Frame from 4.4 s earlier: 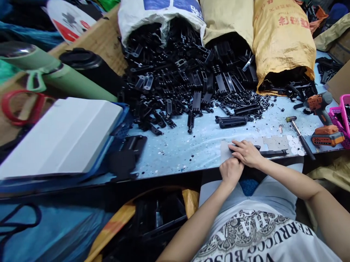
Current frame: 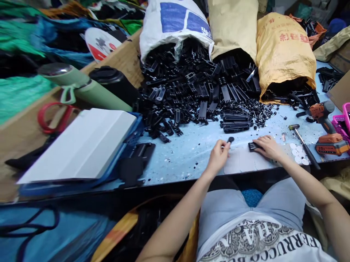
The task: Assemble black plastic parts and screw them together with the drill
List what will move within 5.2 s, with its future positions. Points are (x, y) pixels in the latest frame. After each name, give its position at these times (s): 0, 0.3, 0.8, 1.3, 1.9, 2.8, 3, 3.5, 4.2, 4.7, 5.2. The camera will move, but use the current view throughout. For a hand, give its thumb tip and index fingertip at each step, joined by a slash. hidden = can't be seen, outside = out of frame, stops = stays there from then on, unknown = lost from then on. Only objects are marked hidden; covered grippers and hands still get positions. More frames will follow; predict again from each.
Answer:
black toothed plastic plate: (256, 146) (253, 147) (255, 142) (260, 148) (257, 151) (251, 153) (254, 153) (246, 156) (245, 158) (248, 153) (251, 155)
short black round-ended plastic arm: (229, 142) (238, 145) (243, 152) (249, 149) (252, 151) (243, 161) hidden hidden hidden hidden (243, 164)
long black plastic strip: hidden hidden hidden hidden hidden hidden (298, 97) (264, 164) (263, 161) (264, 162) (270, 162)
left hand: (229, 143)/(227, 147) (237, 148)/(236, 140) (243, 152)/(243, 145) (248, 153)/(250, 143) (251, 151)/(253, 142) (241, 157)/(241, 145) (251, 158)/(257, 151) (257, 158)/(258, 151) (259, 165)/(257, 154) (263, 150)/(264, 142) (248, 135)/(247, 133)
right hand: (257, 149)/(254, 141) (253, 153)/(248, 145) (254, 146)/(252, 137) (257, 155)/(252, 141) (254, 156)/(252, 141) unknown

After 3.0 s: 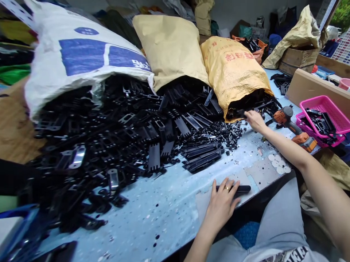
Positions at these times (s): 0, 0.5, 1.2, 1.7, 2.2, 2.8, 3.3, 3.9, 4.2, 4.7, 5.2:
black toothed plastic plate: (235, 189) (227, 197) (225, 202) (228, 192) (232, 193) (231, 194) (234, 190) (233, 189) (233, 189) (236, 189) (232, 189)
long black plastic strip: (261, 109) (252, 194) (248, 194) (250, 192) (256, 188) (256, 188) (256, 188) (256, 188) (256, 188) (256, 188) (251, 186)
left hand: (234, 195)/(239, 184) (241, 193)/(240, 182) (245, 200)/(240, 188) (245, 179)/(244, 169) (221, 171)/(221, 168) (214, 203)/(212, 200) (217, 197)/(217, 192) (217, 203)/(215, 194) (217, 204)/(216, 195) (232, 201)/(227, 190) (248, 197)/(243, 185)
right hand: (248, 119)/(245, 115) (259, 194)/(257, 187) (253, 194)/(254, 188) (257, 186)/(255, 179) (244, 149)/(239, 147) (235, 154)/(231, 151) (229, 163)/(222, 163) (247, 180)/(246, 174) (248, 182)/(245, 180) (252, 191)/(245, 182) (254, 192)/(245, 181)

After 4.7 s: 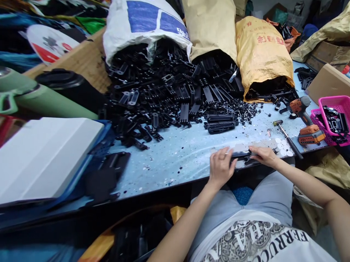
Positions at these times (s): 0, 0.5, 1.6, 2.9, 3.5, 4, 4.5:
black toothed plastic plate: (240, 154) (235, 156) (229, 162) (236, 159) (221, 139) stops
long black plastic strip: (254, 161) (252, 156) (241, 164) (245, 160) hidden hidden hidden
black toothed plastic plate: hidden hidden hidden hidden (237, 85) (232, 102) (251, 148)
left hand: (235, 159)/(233, 150) (248, 163)/(246, 153) (228, 153)/(224, 160) (240, 174)/(239, 155) (212, 130)/(207, 120) unknown
right hand: (252, 159)/(248, 150) (253, 162)/(248, 152) (243, 171)/(251, 161) (237, 138)/(235, 136) (236, 91)/(241, 89) (237, 110)/(241, 105) (258, 135)/(264, 129)

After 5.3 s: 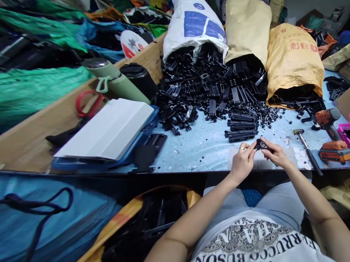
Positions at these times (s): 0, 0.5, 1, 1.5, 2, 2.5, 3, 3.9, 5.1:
black toothed plastic plate: (265, 146) (254, 143) (258, 153) (258, 151) (255, 155) (254, 157) (252, 156) (259, 148) (262, 151)
short black round-ended plastic arm: (257, 146) (250, 142) (252, 162) hidden hidden hidden hidden (256, 160) (256, 160)
long black plastic strip: hidden hidden (305, 109) (282, 136) (272, 165) (272, 165) (270, 163) (270, 157) (281, 156)
left hand: (254, 151)/(257, 141) (248, 146)/(249, 138) (251, 152)/(261, 150) (262, 148)/(266, 140) (260, 158)/(264, 154) (269, 173)/(266, 156) (267, 170)/(264, 155) (269, 148)/(268, 140) unknown
right hand: (262, 152)/(259, 139) (252, 151)/(251, 137) (296, 105)/(295, 106) (282, 136)/(281, 124) (274, 169)/(278, 165) (272, 169)/(276, 167) (272, 167)/(275, 167) (272, 156)/(275, 154) (277, 138)/(278, 137)

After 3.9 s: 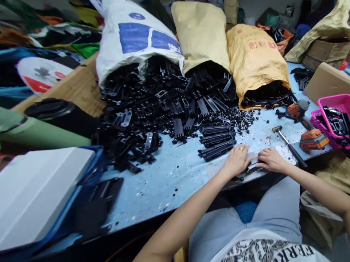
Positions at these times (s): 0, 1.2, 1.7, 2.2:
long black plastic strip: (253, 170) (264, 165) stops
right hand: (257, 166)/(260, 161) (259, 144)/(259, 142) (261, 142)/(263, 140) (265, 144)/(266, 144)

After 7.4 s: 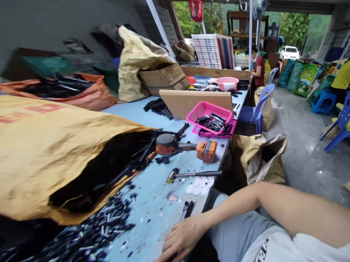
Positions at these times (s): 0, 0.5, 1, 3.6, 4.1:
long black plastic strip: (187, 211) (177, 246) outside hidden hidden
right hand: outside outside outside/(182, 260) unknown

